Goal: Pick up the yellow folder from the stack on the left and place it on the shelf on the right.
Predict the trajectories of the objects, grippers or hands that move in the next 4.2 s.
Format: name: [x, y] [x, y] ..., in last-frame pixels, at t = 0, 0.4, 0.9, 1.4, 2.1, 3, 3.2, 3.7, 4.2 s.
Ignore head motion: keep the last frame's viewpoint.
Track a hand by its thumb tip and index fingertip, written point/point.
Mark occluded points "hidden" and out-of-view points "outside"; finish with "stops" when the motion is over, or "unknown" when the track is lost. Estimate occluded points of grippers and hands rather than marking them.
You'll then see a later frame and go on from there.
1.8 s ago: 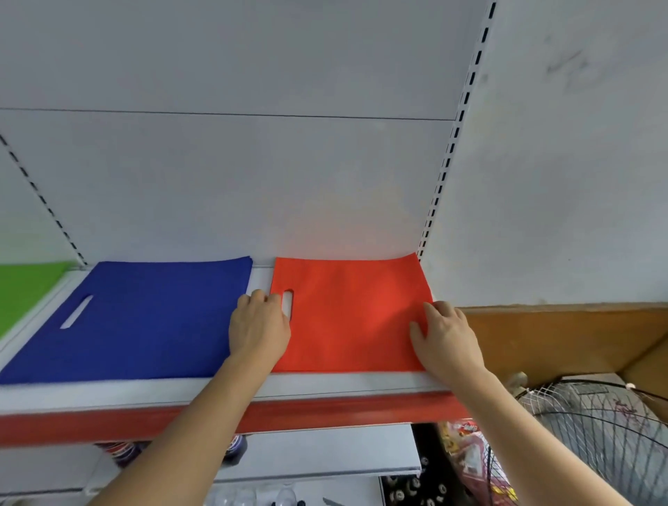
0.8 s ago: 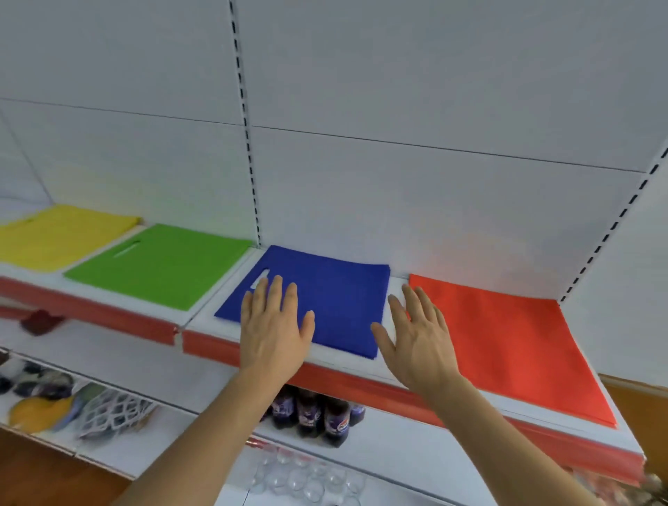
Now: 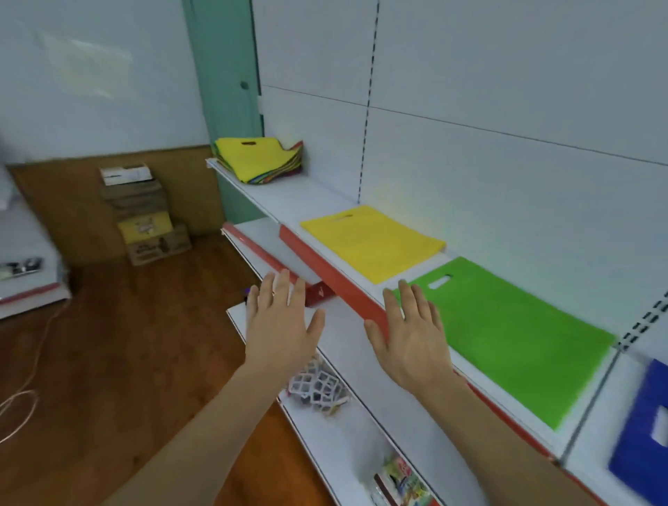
yellow folder with handle slot: [255, 157] [255, 157] [255, 157] [255, 157] [265, 163] [267, 164] [270, 165] [272, 132] [268, 134]
left hand: [320, 310]/[300, 283] [244, 246]/[228, 229] [202, 198]/[196, 186] [218, 168]/[216, 158] [240, 159]/[243, 149] [246, 155]/[254, 157] [249, 161]/[253, 162] [260, 139]/[260, 134] [257, 138]/[258, 141]
right hand: [369, 324]/[389, 300] [287, 253]/[305, 235] [236, 207]/[257, 197] [242, 172]/[260, 167] [251, 168]/[265, 169] [282, 177]/[297, 168] [290, 181]/[287, 182] [284, 148]/[279, 152] [285, 163]/[283, 152]

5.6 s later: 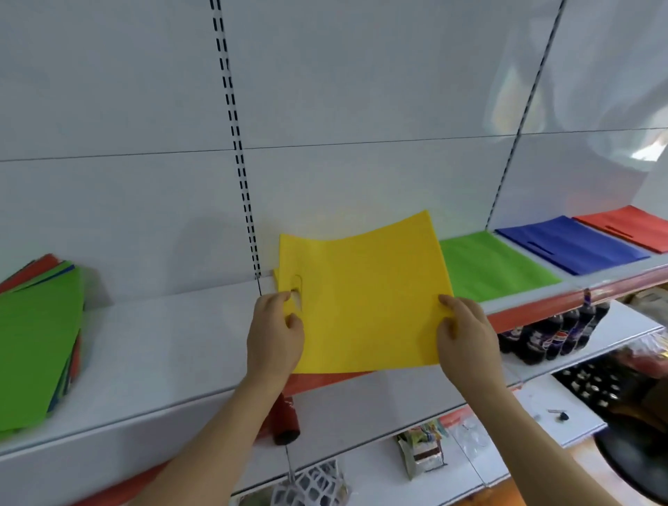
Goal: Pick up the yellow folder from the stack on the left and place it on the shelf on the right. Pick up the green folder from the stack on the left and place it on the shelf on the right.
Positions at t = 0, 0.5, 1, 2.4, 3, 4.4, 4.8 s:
yellow folder with handle slot: [363, 300] [354, 298] [346, 297] [336, 293] stops
green folder with handle slot: [33, 344] [33, 344] [33, 344] [33, 344] [33, 344] [53, 352] [49, 351]
left hand: [290, 317]/[288, 296] [308, 316]/[294, 304] [302, 316]/[289, 318] outside outside outside outside
right hand: [450, 325]/[443, 301] [423, 303]/[418, 284] [402, 307]/[409, 300] [83, 405]/[111, 352] outside [115, 344]/[127, 335] [113, 334]/[117, 337]

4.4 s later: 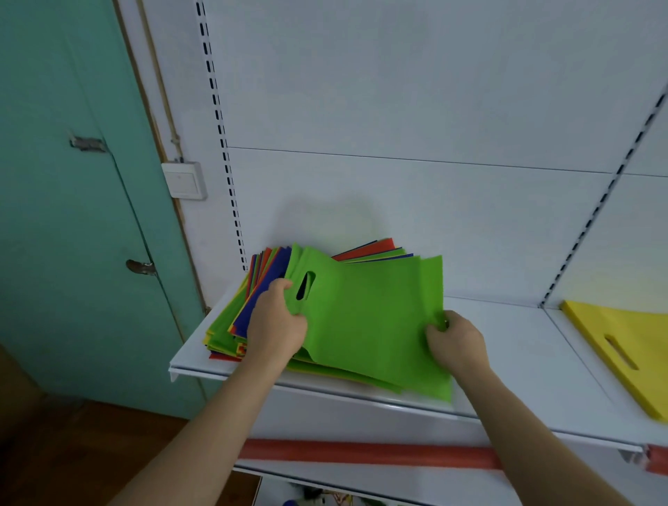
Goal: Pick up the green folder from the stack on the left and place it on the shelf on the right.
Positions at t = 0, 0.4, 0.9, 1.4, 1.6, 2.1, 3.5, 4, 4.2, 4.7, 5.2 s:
green folder with handle slot: [367, 318] [367, 317] [389, 273] [394, 257] [404, 259] [559, 327] outside outside outside outside outside
left hand: [297, 321]/[291, 285] [296, 307]/[295, 295] [300, 289]/[297, 253] [302, 271]/[303, 257] [312, 265]/[315, 266] [429, 295]/[434, 280] outside outside outside outside outside
right hand: [432, 334]/[434, 327] [434, 325]/[439, 329] [463, 288]/[470, 292] [476, 299]/[479, 303] [497, 308]/[494, 302] outside outside outside outside outside outside

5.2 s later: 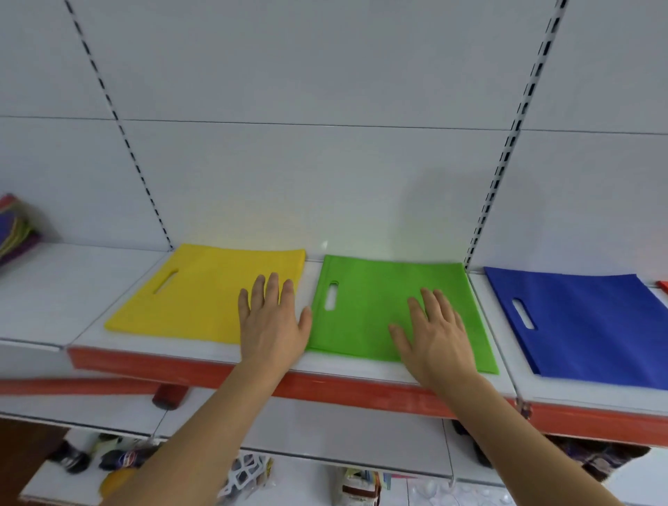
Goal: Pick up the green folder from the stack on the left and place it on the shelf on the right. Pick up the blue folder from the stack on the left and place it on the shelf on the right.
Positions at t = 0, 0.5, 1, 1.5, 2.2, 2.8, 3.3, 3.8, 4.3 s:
blue folder with handle slot: [6, 224] [6, 224] [6, 224] [6, 224] [12, 258] [29, 262] [40, 262] [36, 217] [34, 209]
left hand: [304, 312]/[284, 288] [123, 332]/[104, 304] outside outside outside outside outside outside outside
right hand: [393, 323]/[414, 297] [199, 340]/[232, 302] [3, 336]/[49, 298] outside outside outside/[8, 263] [34, 261]/[36, 263] [1, 231]/[0, 223] [8, 241]/outside

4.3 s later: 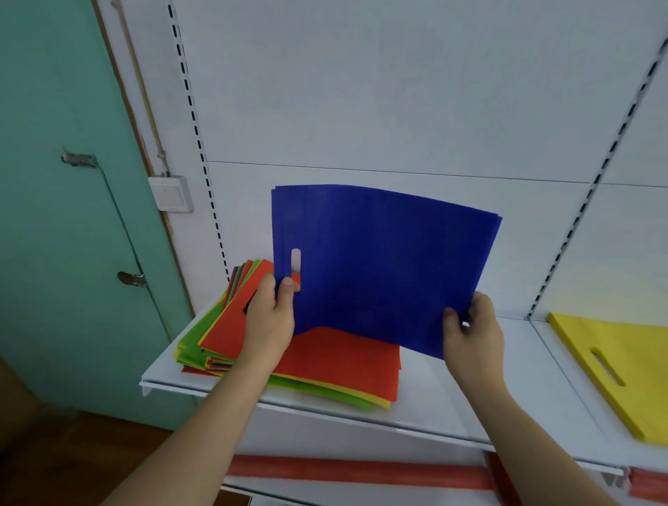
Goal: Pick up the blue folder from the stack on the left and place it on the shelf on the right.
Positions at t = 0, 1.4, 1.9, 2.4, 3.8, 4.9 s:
blue folder with handle slot: [381, 266] outside hidden outside outside outside
left hand: [285, 281]/[295, 286] outside outside outside outside outside

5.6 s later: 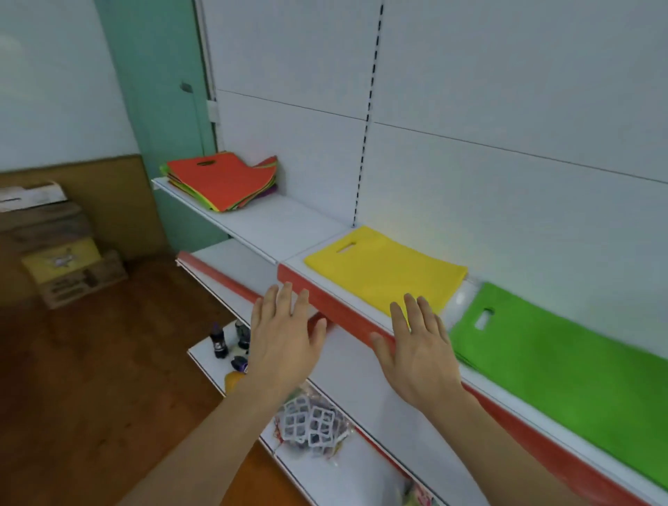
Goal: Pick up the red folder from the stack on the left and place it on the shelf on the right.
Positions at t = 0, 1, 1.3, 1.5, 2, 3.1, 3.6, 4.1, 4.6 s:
red folder with handle slot: [221, 178] [221, 178] [221, 178] [221, 178] [235, 186] [248, 193] [254, 174] [254, 156] [255, 188]
left hand: [322, 320]/[302, 292] [172, 204]/[167, 195] [186, 187]/[182, 178] [200, 180]/[197, 170] [208, 184]/[211, 180] [211, 185]/[216, 189] [228, 172]/[232, 165] [215, 153]/[219, 156] [235, 174]/[234, 164]
right hand: [376, 334]/[397, 311] [212, 206]/[235, 201] [216, 197]/[240, 194] [220, 188]/[242, 184] [230, 192]/[244, 195] [275, 211]/[275, 212] [268, 184]/[272, 174] [272, 195]/[270, 188] [261, 227]/[267, 211]

